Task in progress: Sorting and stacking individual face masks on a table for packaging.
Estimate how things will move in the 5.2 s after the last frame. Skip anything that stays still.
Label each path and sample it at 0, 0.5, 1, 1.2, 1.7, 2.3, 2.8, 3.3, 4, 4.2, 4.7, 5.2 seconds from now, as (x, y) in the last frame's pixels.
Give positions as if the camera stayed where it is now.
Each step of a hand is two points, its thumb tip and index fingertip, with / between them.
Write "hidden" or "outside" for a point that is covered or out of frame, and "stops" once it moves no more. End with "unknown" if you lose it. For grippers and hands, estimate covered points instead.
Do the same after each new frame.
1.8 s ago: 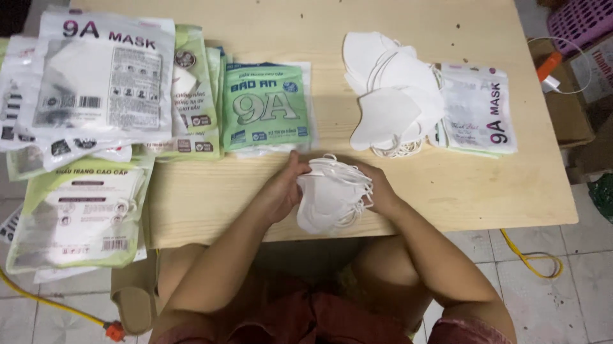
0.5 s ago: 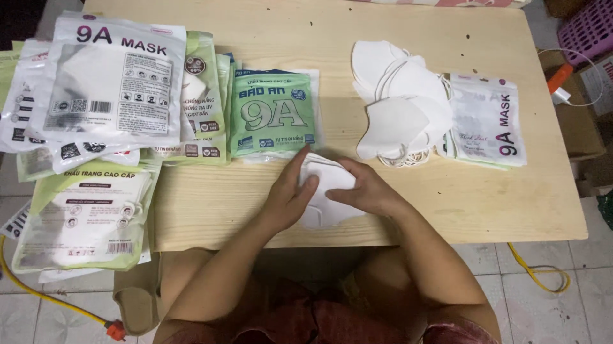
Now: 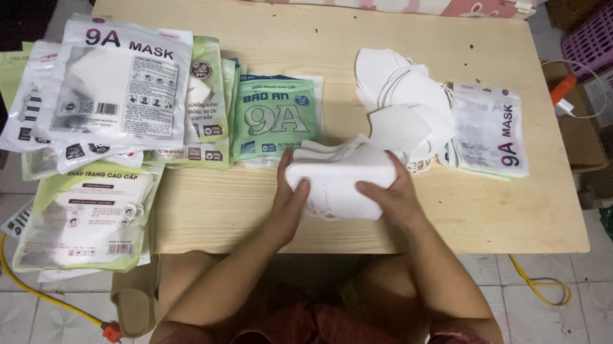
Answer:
stack of white face masks: (340, 179) (310, 193) (307, 197) (308, 199) (305, 195) (306, 197) stops
left hand: (306, 177)/(284, 151) (297, 168)/(302, 170) (300, 171)/(312, 175) (301, 172)/(312, 176) (298, 165)/(303, 165) (300, 165)/(305, 168) (301, 170)/(307, 171) stops
right hand: (360, 188)/(374, 160) (325, 211)/(328, 186) (330, 209)/(328, 189) (329, 214)/(328, 193) (331, 206)/(327, 190) (329, 198)/(328, 176) (318, 214)/(317, 192) (327, 203)/(320, 189) (330, 203)/(324, 187) (323, 212)/(323, 187) (331, 201)/(328, 182) (335, 195)/(329, 179)

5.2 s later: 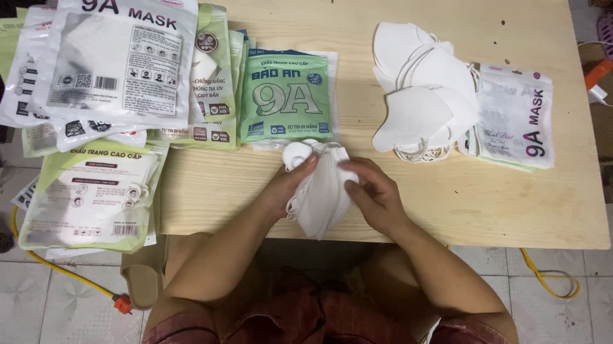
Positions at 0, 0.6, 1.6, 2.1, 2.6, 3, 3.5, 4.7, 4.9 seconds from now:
stack of white face masks: (320, 187) (320, 188) (321, 188) (320, 188) (320, 188) (322, 187) (342, 170) (354, 189) (303, 150)
left hand: (314, 157)/(320, 160) (314, 156)/(319, 159) (319, 156)/(323, 158) (315, 158)/(321, 160) (314, 157)/(321, 161) (316, 156)/(323, 159) (309, 158)/(290, 136) (346, 195)/(321, 177) (334, 175)/(307, 162)
right hand: (348, 184)/(343, 167) (346, 189)/(345, 162) (341, 192)/(342, 175) (337, 197)/(338, 175) (342, 190)/(338, 175) (347, 186)/(345, 160) (378, 173)/(387, 141) (399, 178)/(387, 159) (477, 164)/(484, 144)

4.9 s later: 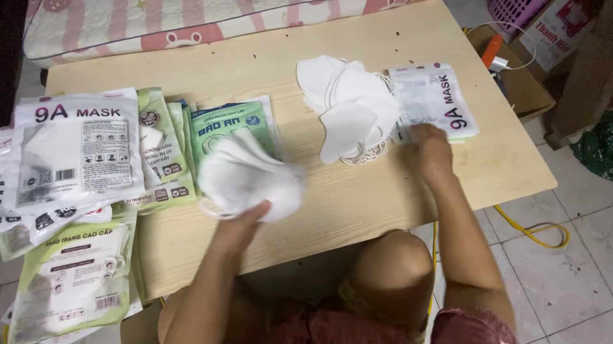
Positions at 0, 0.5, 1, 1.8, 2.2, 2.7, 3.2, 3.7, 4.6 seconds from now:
stack of white face masks: (251, 179) (105, 191) (78, 193) (302, 200) (331, 215) (403, 169) (365, 177) (356, 167) (331, 204)
white pouch with purple 9A MASK lettering: (433, 101) (432, 101) (406, 144) (313, 225) (313, 225) (325, 215) (283, 231) (271, 245) (228, 247)
left hand: (280, 191)/(262, 189) (160, 202)/(150, 175) (143, 204)/(115, 179) (317, 219)/(298, 188) (316, 219)/(309, 206) (339, 239)/(325, 203) (327, 216)/(310, 192) (326, 232)/(306, 192) (266, 219)/(265, 210)
right hand: (411, 147)/(410, 129) (429, 141)/(432, 140) (406, 147)/(396, 116) (315, 223)/(312, 198) (344, 228)/(337, 210) (417, 185)/(420, 164) (380, 189)/(381, 169) (371, 180)/(372, 161) (351, 201)/(346, 179)

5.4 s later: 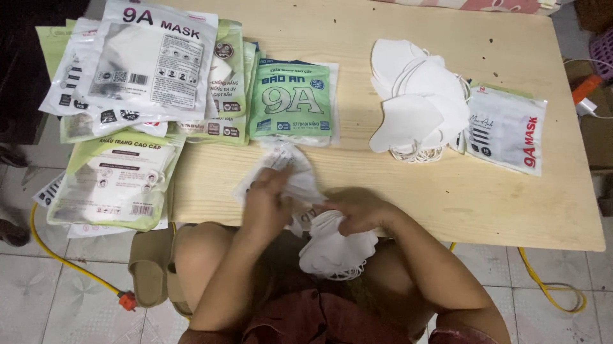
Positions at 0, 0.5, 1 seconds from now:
stack of white face masks: (336, 247) (347, 209) (333, 196)
white pouch with purple 9A MASK lettering: (280, 183) (294, 184) (293, 202)
left hand: (288, 197)/(294, 168) (302, 196)/(300, 164) (328, 209)/(333, 168)
right hand: (341, 229)/(314, 205) (366, 208)/(360, 188) (342, 198)/(339, 177)

